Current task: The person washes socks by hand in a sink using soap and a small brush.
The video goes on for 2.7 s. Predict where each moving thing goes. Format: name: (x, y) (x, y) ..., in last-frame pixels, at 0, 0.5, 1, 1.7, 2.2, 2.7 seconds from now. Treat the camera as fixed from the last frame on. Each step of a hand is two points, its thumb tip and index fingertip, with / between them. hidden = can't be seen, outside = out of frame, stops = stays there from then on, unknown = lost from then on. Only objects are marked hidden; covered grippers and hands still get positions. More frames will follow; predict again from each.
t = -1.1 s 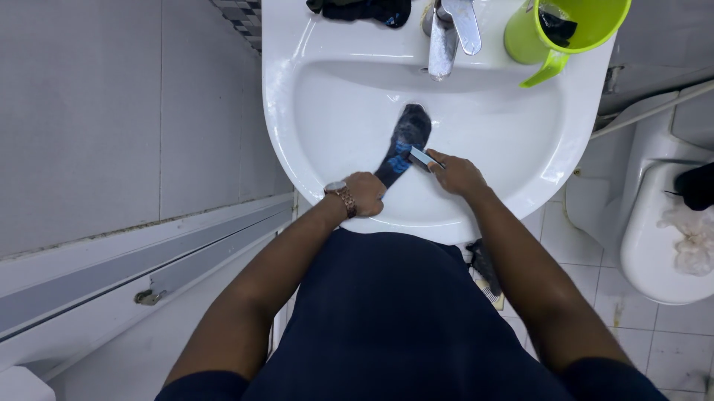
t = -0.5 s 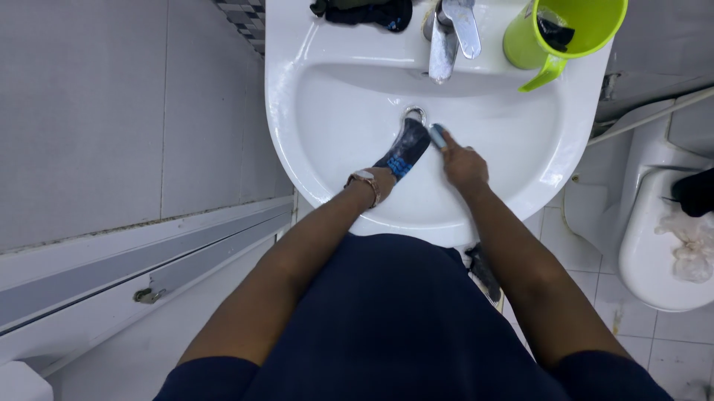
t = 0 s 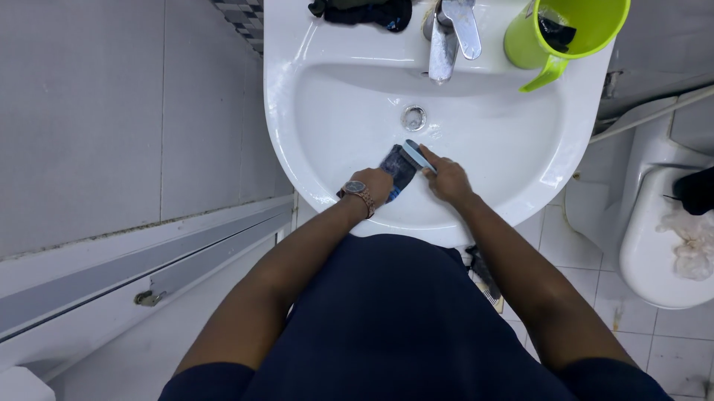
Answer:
small light blue scrub brush: (419, 157) (418, 153) (401, 159) (401, 164) (420, 146) (410, 154)
left hand: (383, 189)/(381, 191) (382, 194)/(394, 181) (379, 192)/(380, 170) (381, 194)/(371, 168) stops
right hand: (423, 169)/(423, 145) (421, 163)/(418, 147) (412, 160)/(407, 143) (404, 173)/(400, 157) (420, 155)/(419, 139) (412, 167)/(412, 152)

